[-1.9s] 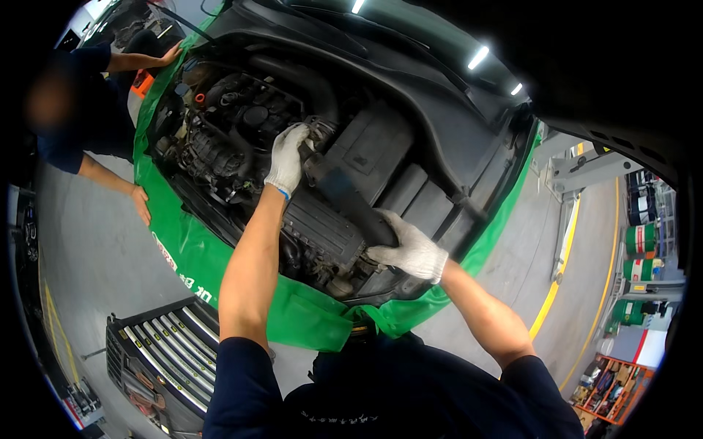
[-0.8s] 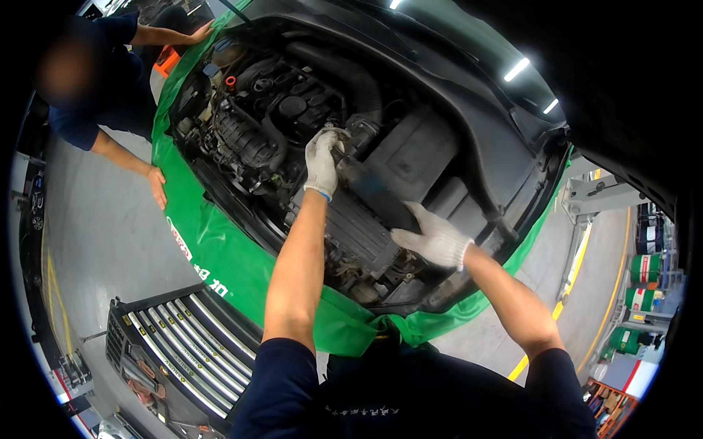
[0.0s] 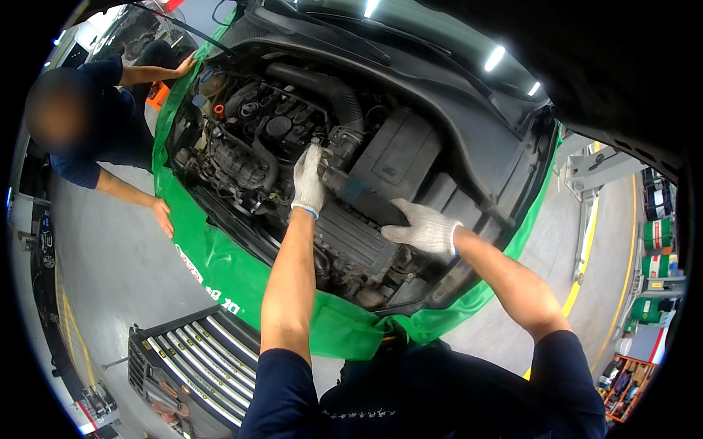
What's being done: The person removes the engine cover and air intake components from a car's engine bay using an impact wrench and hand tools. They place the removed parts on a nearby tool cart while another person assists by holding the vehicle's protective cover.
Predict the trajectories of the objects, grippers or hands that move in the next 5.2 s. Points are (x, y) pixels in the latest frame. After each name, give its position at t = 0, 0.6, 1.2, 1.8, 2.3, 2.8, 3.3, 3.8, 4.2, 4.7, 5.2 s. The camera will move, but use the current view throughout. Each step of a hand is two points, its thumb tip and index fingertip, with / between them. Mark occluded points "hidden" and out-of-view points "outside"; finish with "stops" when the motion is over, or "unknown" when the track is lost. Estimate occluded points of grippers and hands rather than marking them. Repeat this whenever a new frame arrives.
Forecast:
cordless ratchet wrench with long extension: (359, 196) (361, 196) (361, 197) (365, 202) (393, 213) (410, 226) (490, 244) (501, 219) stops
left hand: (314, 146)/(327, 153) (314, 144)/(330, 153) (315, 142)/(330, 152) (319, 146)/(331, 150) (337, 132)/(355, 136) (365, 132)/(376, 149) (319, 203)/(305, 188) (264, 283)/(261, 298) (265, 278)/(253, 295) (260, 288)/(254, 304) (262, 292)/(256, 306)
right hand: (384, 233)/(393, 202) (387, 235)/(395, 209) (388, 238)/(393, 212) (390, 253)/(395, 219) (418, 273)/(421, 227) (427, 287)/(430, 243) (482, 265)/(476, 248) (498, 215)/(488, 212) (485, 220)/(497, 227) (477, 212)/(483, 207) (314, 212)/(330, 193)

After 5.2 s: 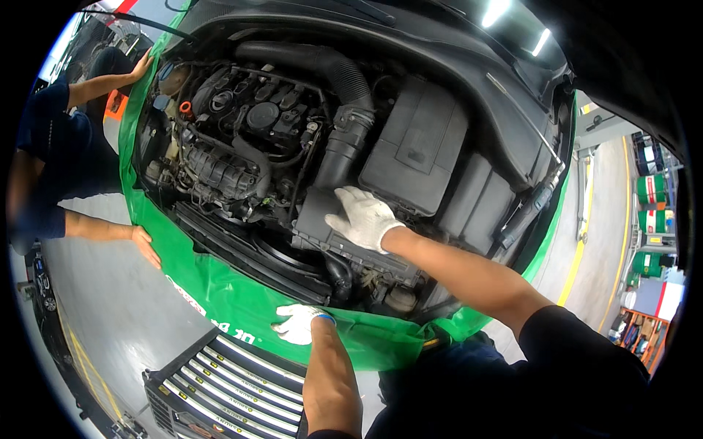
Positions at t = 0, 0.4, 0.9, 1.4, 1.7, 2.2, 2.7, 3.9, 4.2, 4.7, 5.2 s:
black ribbed air filter housing: (354, 235) (357, 236) (362, 235) (361, 236) (361, 236) (360, 236) (372, 232) (375, 223) stops
right hand: (329, 219)/(341, 189) (345, 231)/(365, 192) (366, 239)/(380, 204) (393, 233)/(407, 213) (434, 253)/(438, 249) (439, 234)/(420, 230) (408, 264)/(400, 243) (409, 234)/(404, 231) (410, 236)/(403, 235) (412, 241)/(397, 241) (416, 243)/(401, 243)

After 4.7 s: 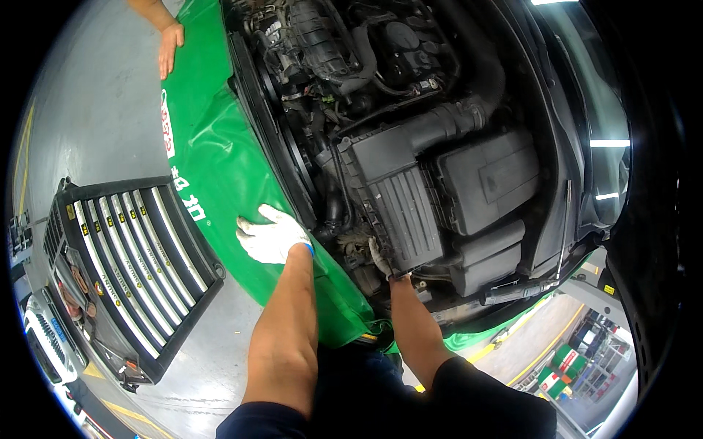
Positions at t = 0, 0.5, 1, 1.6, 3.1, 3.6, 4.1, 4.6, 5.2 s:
black ribbed air filter housing: (397, 203) (401, 200) (397, 199) (395, 200) (405, 201) (404, 199) (391, 200) (370, 199) (411, 204)
left hand: (260, 209)/(238, 221) (270, 202)/(249, 210) (303, 179)/(285, 165) (316, 157)/(307, 155) (302, 156)/(308, 155) (303, 155)/(317, 164) (288, 156)/(315, 147) (292, 137)/(306, 141) (278, 166)/(254, 142)
right hand: (401, 237)/(388, 227) (407, 242)/(395, 232) (411, 245)/(397, 236) (395, 249)/(390, 235) (419, 253)/(404, 244) (418, 255)/(402, 247) (405, 255)/(394, 246) (385, 252)/(373, 243) (431, 205)/(434, 190)

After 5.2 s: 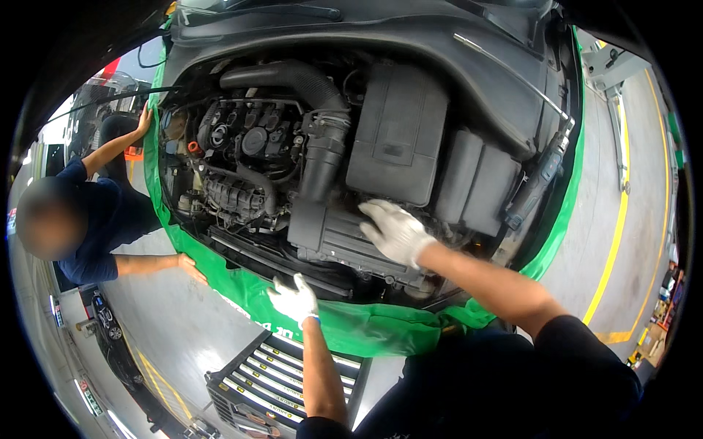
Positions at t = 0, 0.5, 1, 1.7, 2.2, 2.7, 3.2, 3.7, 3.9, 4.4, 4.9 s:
black ribbed air filter housing: (354, 239) (358, 235) (365, 231) (363, 233) (366, 232) (363, 234) (365, 233) (362, 234) (362, 234) (360, 233) (356, 239)
left hand: (296, 277)/(272, 279) (305, 277)/(284, 275) stops
right hand: (364, 226)/(366, 207) (321, 197)/(355, 187) (336, 186)/(350, 193) (340, 192)/(355, 192) (338, 191)/(346, 190) (335, 192)/(348, 187) (337, 191)/(350, 187) (332, 193)/(350, 195) (332, 194)/(356, 197) (337, 191)/(359, 196) (338, 191)/(365, 201)

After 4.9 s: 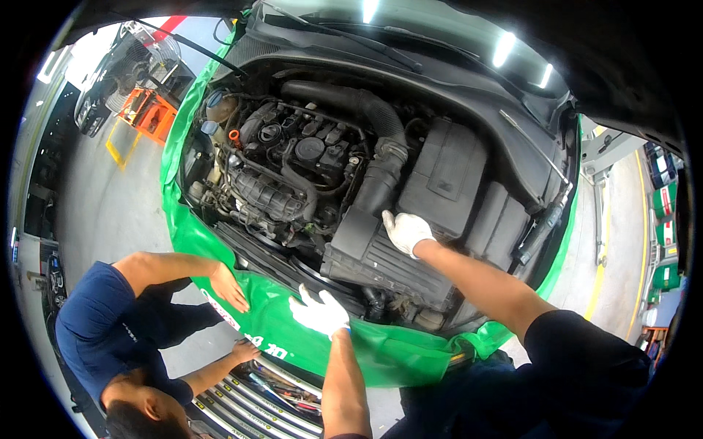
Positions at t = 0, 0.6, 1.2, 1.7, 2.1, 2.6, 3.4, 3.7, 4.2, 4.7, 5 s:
left hand: (322, 294)/(301, 288) (320, 293)/(299, 287) (383, 221)/(383, 219) (378, 227)/(374, 227) (385, 222)/(380, 220) (293, 420)/(290, 412) outside outside (348, 428)/(344, 425) (326, 386)/(323, 380) (315, 369)/(312, 362)
right hand: (383, 213)/(398, 230) (376, 225)/(394, 231) (379, 240)/(382, 236) (384, 246)/(380, 233) (397, 250)/(400, 243) (475, 291)/(475, 275) (437, 342)/(433, 332) (436, 355)/(431, 348) (448, 353)/(444, 345) (425, 388)/(428, 374) (446, 376)/(451, 364)

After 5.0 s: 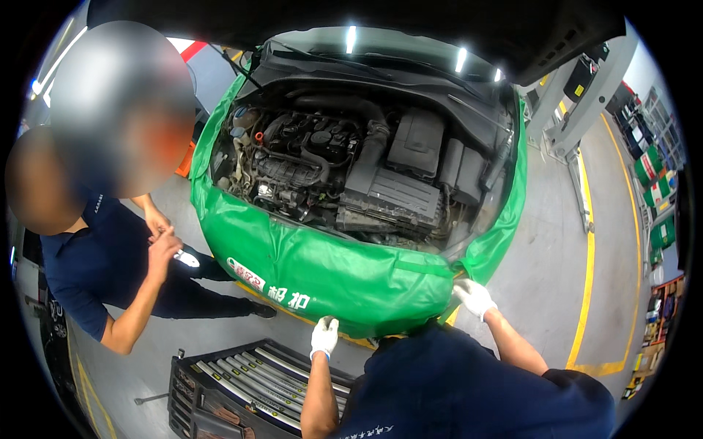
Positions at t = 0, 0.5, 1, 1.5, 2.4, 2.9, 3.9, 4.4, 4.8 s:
left hand: (335, 320)/(331, 318) (343, 342)/(341, 340) (344, 225)/(339, 224) (358, 131)/(350, 130) (359, 132)/(353, 128) (360, 131)/(359, 127) (361, 132)/(357, 126) (358, 131)/(352, 130) (355, 131)/(348, 130)
right hand: (454, 289)/(455, 283) (440, 241)/(441, 235) (439, 160)/(445, 146) (439, 150)/(446, 140) stops

